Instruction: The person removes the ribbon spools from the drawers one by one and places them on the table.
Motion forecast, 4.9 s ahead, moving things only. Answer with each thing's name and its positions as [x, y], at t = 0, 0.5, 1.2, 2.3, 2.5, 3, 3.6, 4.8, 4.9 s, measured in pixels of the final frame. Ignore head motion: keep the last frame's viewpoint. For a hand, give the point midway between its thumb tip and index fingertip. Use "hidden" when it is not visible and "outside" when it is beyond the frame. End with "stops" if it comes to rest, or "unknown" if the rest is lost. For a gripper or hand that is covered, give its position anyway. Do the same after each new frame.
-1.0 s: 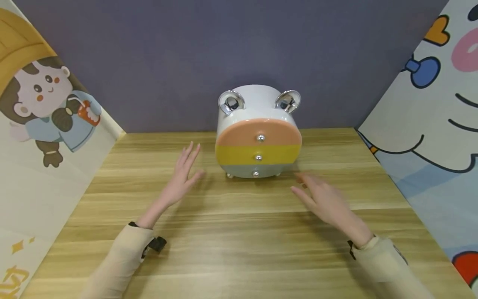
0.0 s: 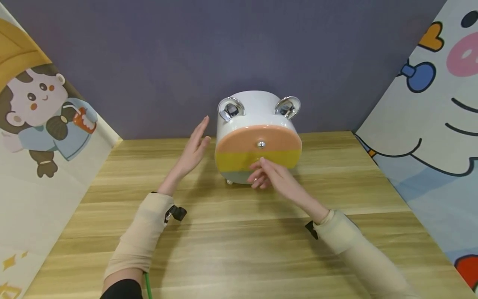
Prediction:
orange drawer with silver knob: [259, 140] [259, 140] [259, 140] [258, 140] [258, 140] [259, 142] [261, 145] [261, 158] [261, 159]
left hand: [210, 125] [218, 119] stops
right hand: [256, 164] [259, 151] [256, 146] [260, 145] [260, 146] [261, 148] [262, 153] [263, 173] [263, 174]

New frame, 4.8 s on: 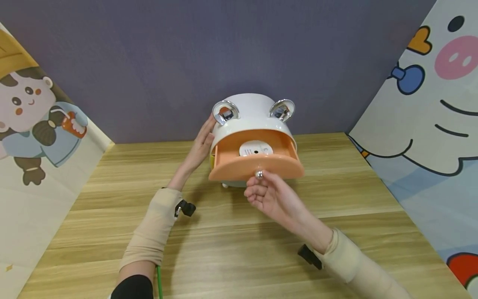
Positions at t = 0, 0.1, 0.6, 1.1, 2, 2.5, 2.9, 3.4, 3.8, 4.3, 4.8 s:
orange drawer with silver knob: [256, 161] [256, 162] [258, 167] [258, 172] stops
green ribbon spool: [256, 149] [256, 149] [256, 149] [256, 149] [256, 149] [256, 149] [256, 149] [256, 149] [256, 149] [256, 149] [256, 160]
right hand: [259, 176] [259, 177] [260, 184] [260, 190] [261, 213] [277, 184] [268, 154] [263, 154] [261, 155] [258, 161] [259, 162]

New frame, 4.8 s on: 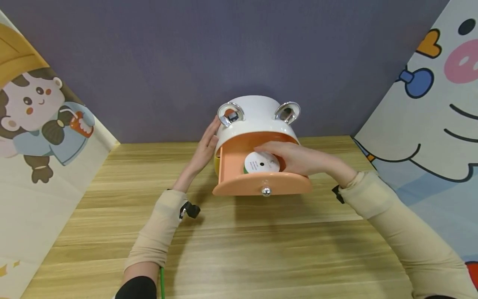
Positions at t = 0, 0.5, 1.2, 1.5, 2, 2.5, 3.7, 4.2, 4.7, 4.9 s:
green ribbon spool: [261, 164] [262, 164] [261, 159] [263, 156] [267, 151] [280, 150] [316, 155] [334, 166] [332, 181] [330, 187]
right hand: [263, 164] [261, 165] [263, 159] [265, 156] [271, 152] [283, 152] [319, 158] [336, 170] [335, 185] [332, 190]

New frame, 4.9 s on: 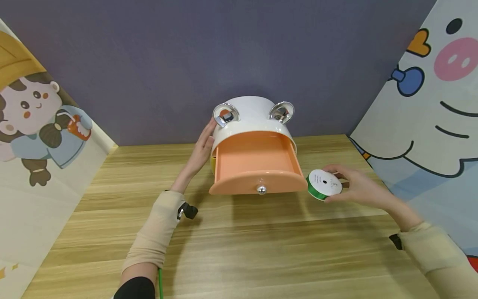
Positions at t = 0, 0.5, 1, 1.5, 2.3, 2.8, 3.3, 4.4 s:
green ribbon spool: [324, 184] [317, 195] [313, 201] [312, 203] stops
right hand: [326, 188] [320, 198] [317, 205] [316, 207] [316, 209] [318, 205] [298, 220] [259, 192]

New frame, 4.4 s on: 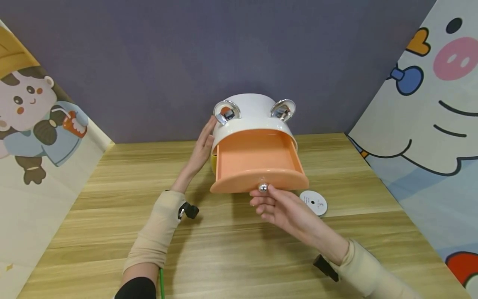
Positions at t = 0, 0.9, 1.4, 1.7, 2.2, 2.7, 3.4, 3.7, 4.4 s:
orange drawer with silver knob: [259, 170] [258, 159] [257, 153] [256, 151] [255, 147] [255, 144] stops
right hand: [261, 191] [260, 175] [259, 166] [258, 163] [258, 156] [256, 151] [256, 149] [256, 155] [254, 169]

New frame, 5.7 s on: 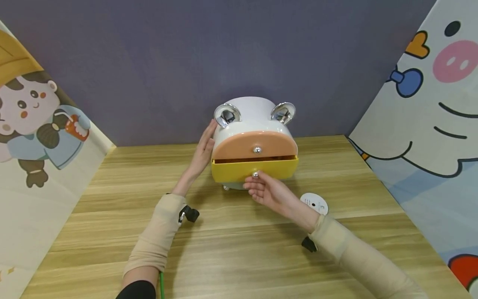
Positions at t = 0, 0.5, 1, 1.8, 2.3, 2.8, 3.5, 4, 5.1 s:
yellow drawer with silver knob: [255, 169] [255, 173] [257, 177] [259, 184] [259, 187] [260, 190] stops
right hand: [254, 175] [255, 181] [256, 187] [257, 198] [258, 204] [259, 210] [259, 214] [256, 229] [241, 184]

